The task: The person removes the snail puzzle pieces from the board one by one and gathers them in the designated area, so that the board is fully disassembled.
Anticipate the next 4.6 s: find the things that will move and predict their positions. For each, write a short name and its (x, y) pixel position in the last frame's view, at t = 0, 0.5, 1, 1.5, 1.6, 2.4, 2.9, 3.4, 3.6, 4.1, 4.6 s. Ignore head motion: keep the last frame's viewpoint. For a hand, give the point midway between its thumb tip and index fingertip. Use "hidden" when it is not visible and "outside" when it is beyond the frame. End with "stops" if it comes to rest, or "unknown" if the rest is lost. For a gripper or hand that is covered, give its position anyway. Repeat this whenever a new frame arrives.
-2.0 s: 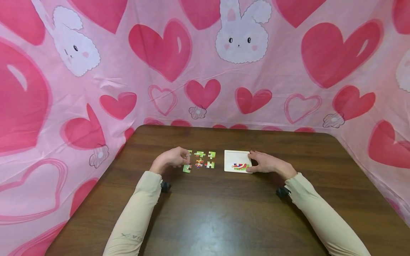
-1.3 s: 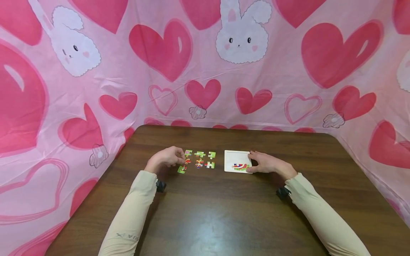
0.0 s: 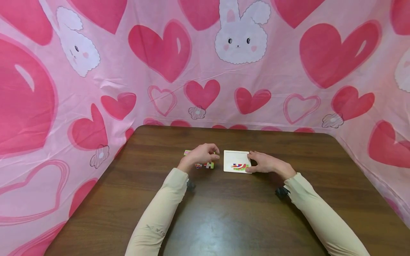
red-striped snail shell puzzle piece: (238, 167) (238, 167) (238, 167) (241, 167) (241, 167) (241, 167) (238, 166) (228, 165) (222, 165) (210, 165) (200, 167)
left hand: (219, 157) (231, 160) (239, 162) (239, 167) (238, 168) (240, 166) (238, 163) (229, 162) (224, 162) (212, 162) (202, 165)

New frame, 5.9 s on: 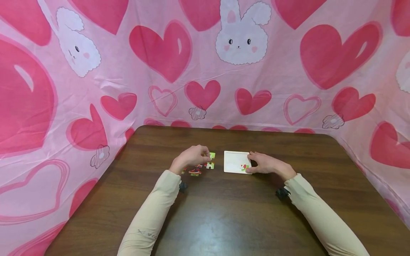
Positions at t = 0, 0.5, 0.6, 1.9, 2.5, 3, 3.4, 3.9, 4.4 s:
green and red corner puzzle piece: (245, 168) (245, 168) (245, 168) (246, 168) (245, 167) (242, 167) (229, 167) (213, 170) (209, 172)
left hand: (210, 161) (225, 158) (229, 158) (245, 167) (245, 164) (242, 162) (230, 161) (213, 166) (208, 168)

